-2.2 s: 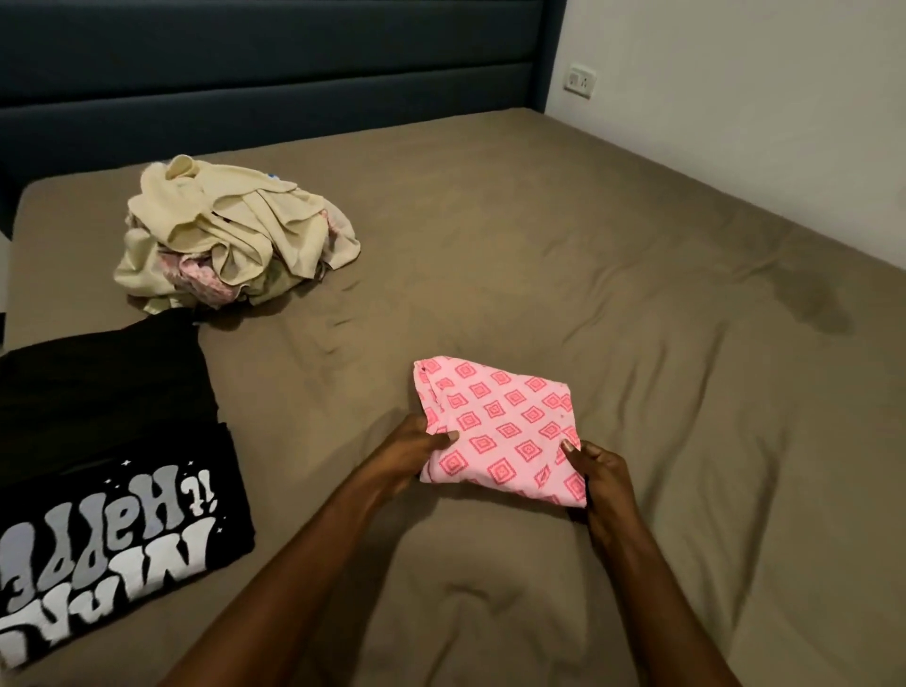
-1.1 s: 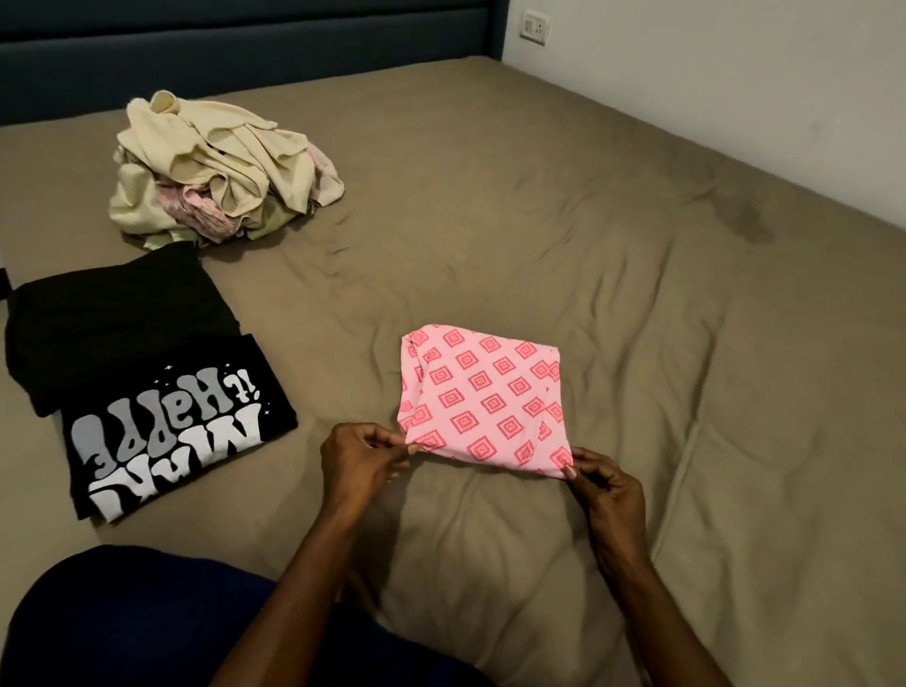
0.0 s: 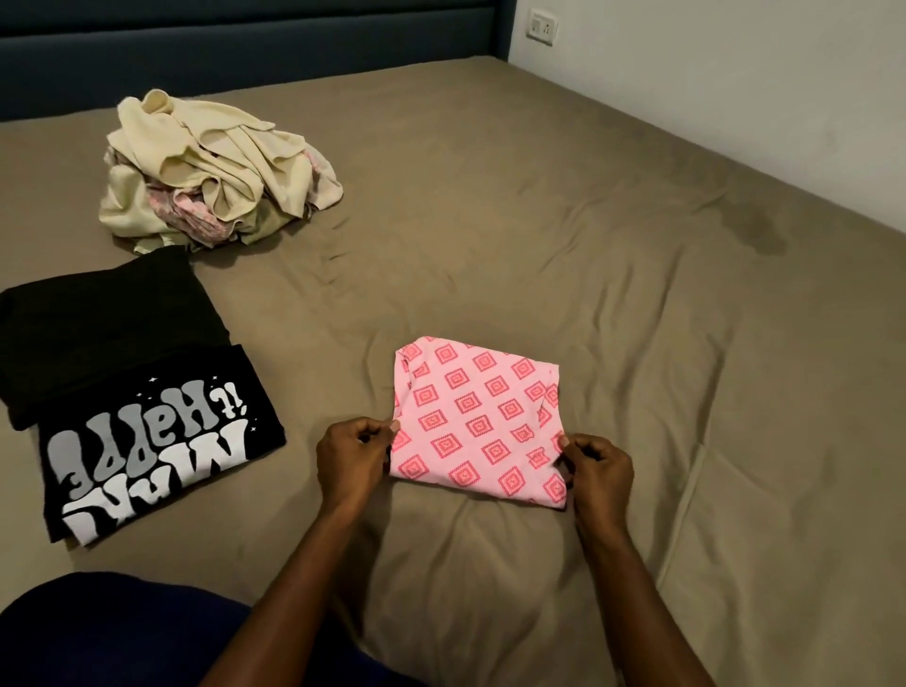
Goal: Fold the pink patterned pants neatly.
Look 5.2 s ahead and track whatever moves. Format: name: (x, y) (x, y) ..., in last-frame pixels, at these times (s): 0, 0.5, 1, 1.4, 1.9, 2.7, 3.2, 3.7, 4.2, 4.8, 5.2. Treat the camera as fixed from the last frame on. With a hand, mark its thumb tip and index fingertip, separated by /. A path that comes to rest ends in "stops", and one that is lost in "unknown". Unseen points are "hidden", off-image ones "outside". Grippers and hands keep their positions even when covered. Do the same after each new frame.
pink diamond-patterned pants: (478, 422) (477, 423) (477, 424) (477, 422) (477, 425) (479, 422) (480, 415) (480, 415) (481, 421) (442, 437) (436, 426)
left hand: (394, 426)/(393, 441) (422, 366)/(404, 396) (397, 341)/(398, 364) (411, 325)/(394, 352) (406, 342)/(402, 351) (397, 342)/(393, 351) (463, 379)/(453, 347) (439, 421)/(401, 391) (445, 452)/(429, 463) (380, 430)/(385, 435) (400, 434)/(378, 416)
right hand: (563, 443)/(562, 447) (558, 383)/(554, 393) (568, 380)/(563, 386) (565, 377)/(560, 364) (569, 387)/(568, 379) (578, 395)/(576, 388) (533, 382)/(541, 358) (524, 384)/(554, 369) (488, 377)/(499, 371) (479, 398)/(472, 399) (469, 398)/(446, 397)

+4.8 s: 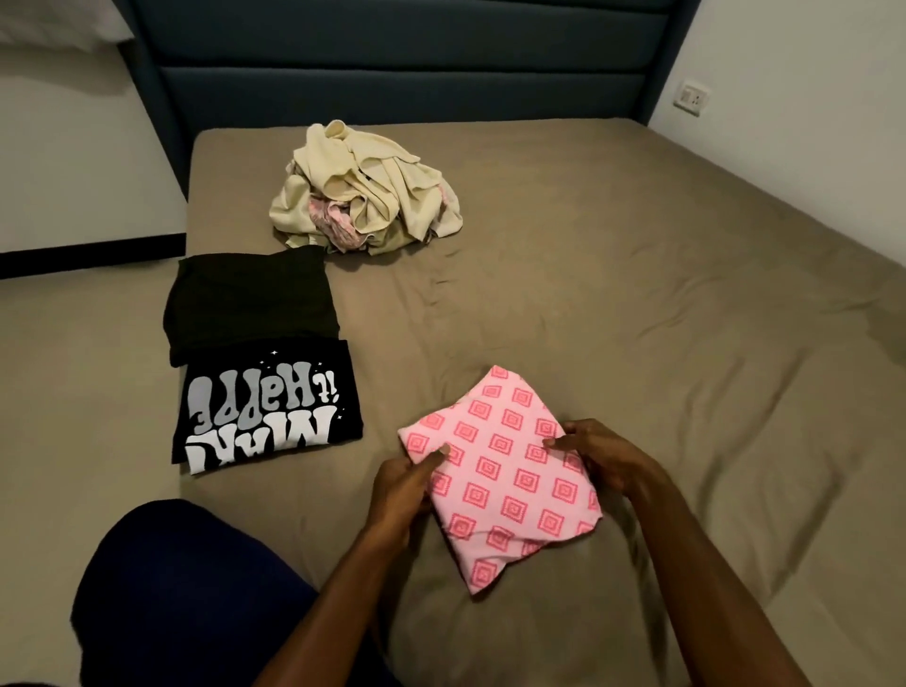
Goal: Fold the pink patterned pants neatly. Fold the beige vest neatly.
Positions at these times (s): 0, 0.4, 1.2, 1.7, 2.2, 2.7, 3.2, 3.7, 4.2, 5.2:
pink diamond-patterned pants: (501, 475) (498, 463) (266, 281) (246, 288) (237, 284) stops
beige sleeveless vest: (362, 176) (362, 176) (362, 176) (362, 176) (362, 176) (362, 176) (353, 146) (377, 162) (491, 146) (465, 304)
left hand: (445, 451)/(448, 456) (464, 460)/(446, 436) (224, 278)/(215, 265) (203, 288)/(183, 284) (236, 280)/(203, 264) (261, 260)/(253, 248) (301, 217)/(307, 223) (391, 224)/(392, 194) (449, 273)/(442, 230) outside/(431, 98)
right hand: (546, 448)/(538, 447) (536, 445)/(514, 437) (312, 276)/(306, 260) (306, 296)/(307, 284) (253, 290)/(273, 266) (304, 199)/(318, 181) (350, 175)/(353, 172) (393, 131)/(390, 138) outside outside

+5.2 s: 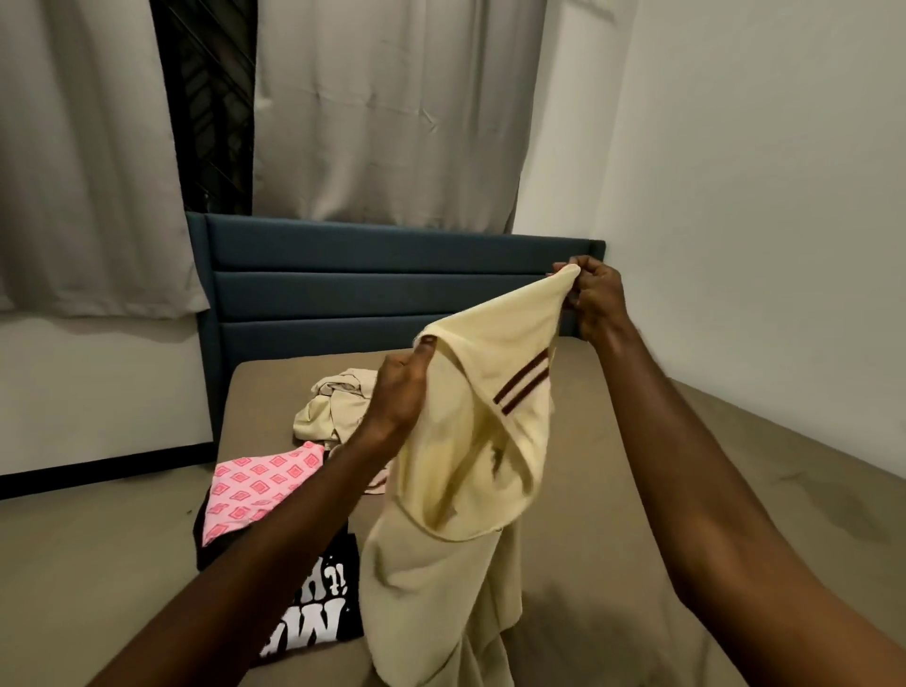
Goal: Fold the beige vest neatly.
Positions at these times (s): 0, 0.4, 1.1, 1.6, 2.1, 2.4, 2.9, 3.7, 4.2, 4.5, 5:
beige sleeveless vest: (460, 489) (550, 512) (537, 569) (543, 585) (543, 604) (546, 606) (626, 666) (608, 653) (599, 659) (596, 658) (597, 643)
left hand: (425, 336)/(439, 376) (566, 432)/(585, 413) (476, 658)/(467, 596) (459, 671)/(469, 624) (455, 673)/(460, 643) (487, 652)/(470, 619) (540, 677)/(517, 626) (462, 651)/(459, 629) (440, 651)/(435, 638) (404, 637)/(416, 614) (407, 621)/(427, 624)
right hand: (571, 282)/(562, 274) (582, 307)/(583, 294) outside/(474, 666) outside outside outside outside outside outside outside outside

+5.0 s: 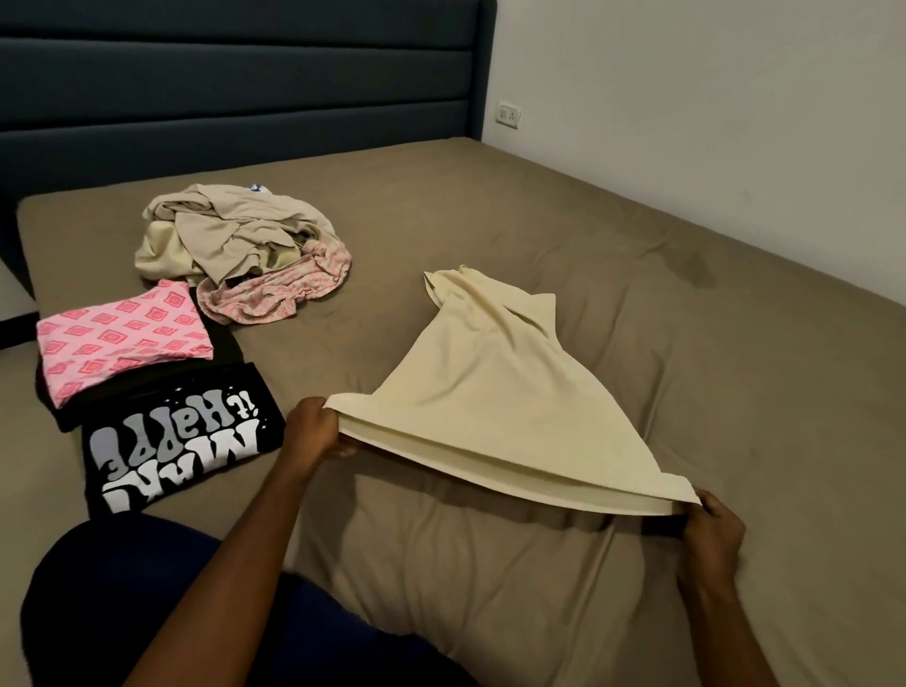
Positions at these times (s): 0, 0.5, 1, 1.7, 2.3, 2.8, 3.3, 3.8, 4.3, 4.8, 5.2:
beige sleeveless vest: (503, 397) (500, 292) (566, 59) (526, 428) (512, 438) (505, 417) (502, 399) (500, 401) stops
left hand: (327, 420)/(349, 418) (339, 246)/(354, 247) (350, 7)/outside (328, 516)/(329, 509) (341, 536)/(321, 535) (366, 398)/(348, 410) (368, 358)/(358, 367) (377, 392)/(350, 395) (362, 440)/(338, 442) (334, 448)/(328, 462) (359, 474)/(334, 484)
right hand: (677, 502)/(669, 488) (623, 274)/(615, 259) (735, 69)/(739, 41) (706, 546)/(690, 498) (704, 537)/(692, 537) (644, 389)/(639, 395) (619, 374)/(621, 380) (601, 373)/(619, 362) (455, 424)/(493, 407) (409, 402)/(427, 382) (359, 367)/(377, 357)

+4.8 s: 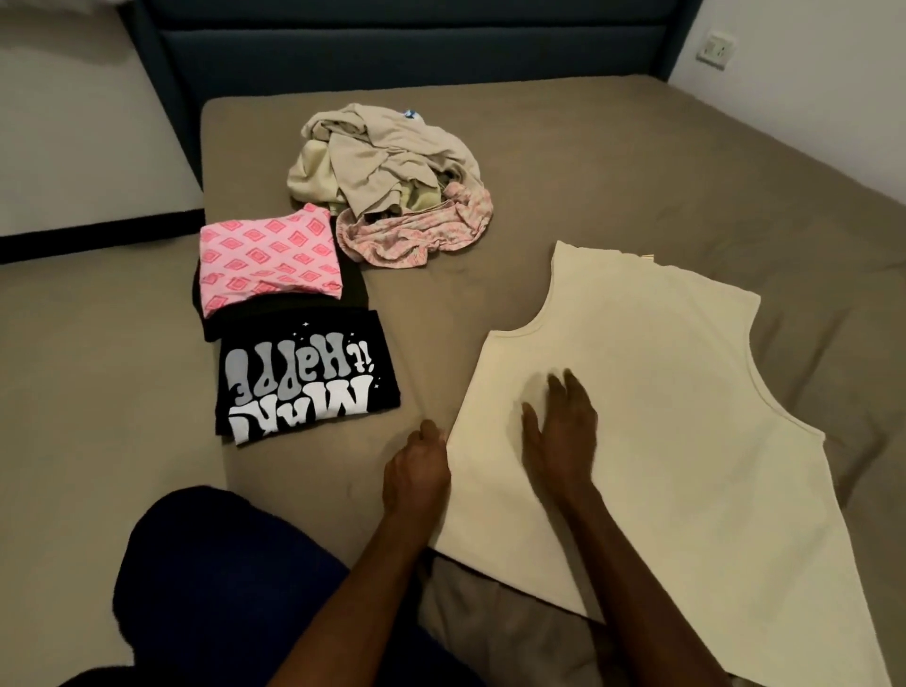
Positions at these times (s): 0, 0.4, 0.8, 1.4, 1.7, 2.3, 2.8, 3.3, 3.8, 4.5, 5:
beige sleeveless vest: (651, 453) (648, 446) (684, 463) (704, 457) (703, 458) (697, 466) (697, 466) (687, 464) (678, 461) (653, 461) (655, 456)
left hand: (441, 433)/(431, 444) (462, 471)/(434, 471) (534, 528)/(537, 480) (642, 625)/(629, 565) (584, 549)/(525, 512) (580, 556)/(525, 500) (620, 589)/(592, 511) (787, 661)/(757, 639) (801, 618)/(773, 599) (690, 633)/(666, 617) (670, 591)/(655, 623)
right hand: (532, 404)/(556, 384) (481, 344)/(502, 338) (572, 325)/(573, 333) (633, 387)/(642, 380) (643, 391)/(650, 386) (638, 401)/(667, 377) (697, 491)/(711, 474) (854, 666)/(868, 649) (839, 491)/(845, 513) (677, 400)/(688, 400) (668, 413)/(680, 385)

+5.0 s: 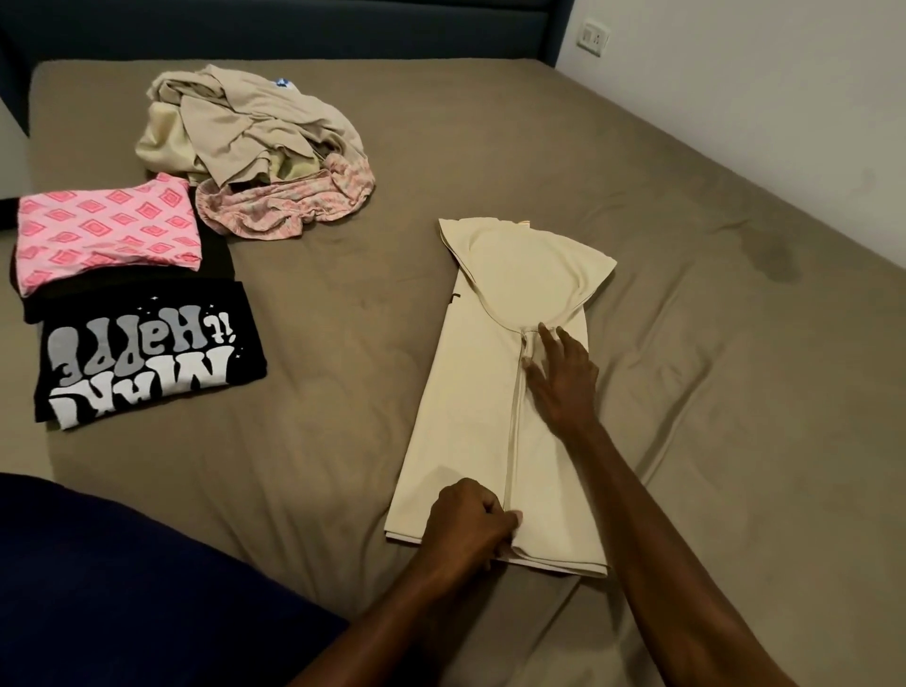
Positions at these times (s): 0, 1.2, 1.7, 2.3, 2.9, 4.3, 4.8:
beige sleeveless vest: (510, 394) (509, 393) (509, 394) (510, 392) (509, 381) (491, 377) (505, 380)
left hand: (519, 511)/(503, 540) (515, 538)/(491, 535) (529, 487)/(515, 472) (466, 287)/(447, 286) (471, 249)/(481, 217) (584, 248)/(581, 243) (567, 283)/(554, 278)
right hand: (530, 358)/(542, 332) (546, 446)/(567, 407) (538, 449)/(562, 417) (602, 276)/(607, 289) (599, 288)/(613, 274) (569, 283)/(585, 266) (572, 296)/(574, 272)

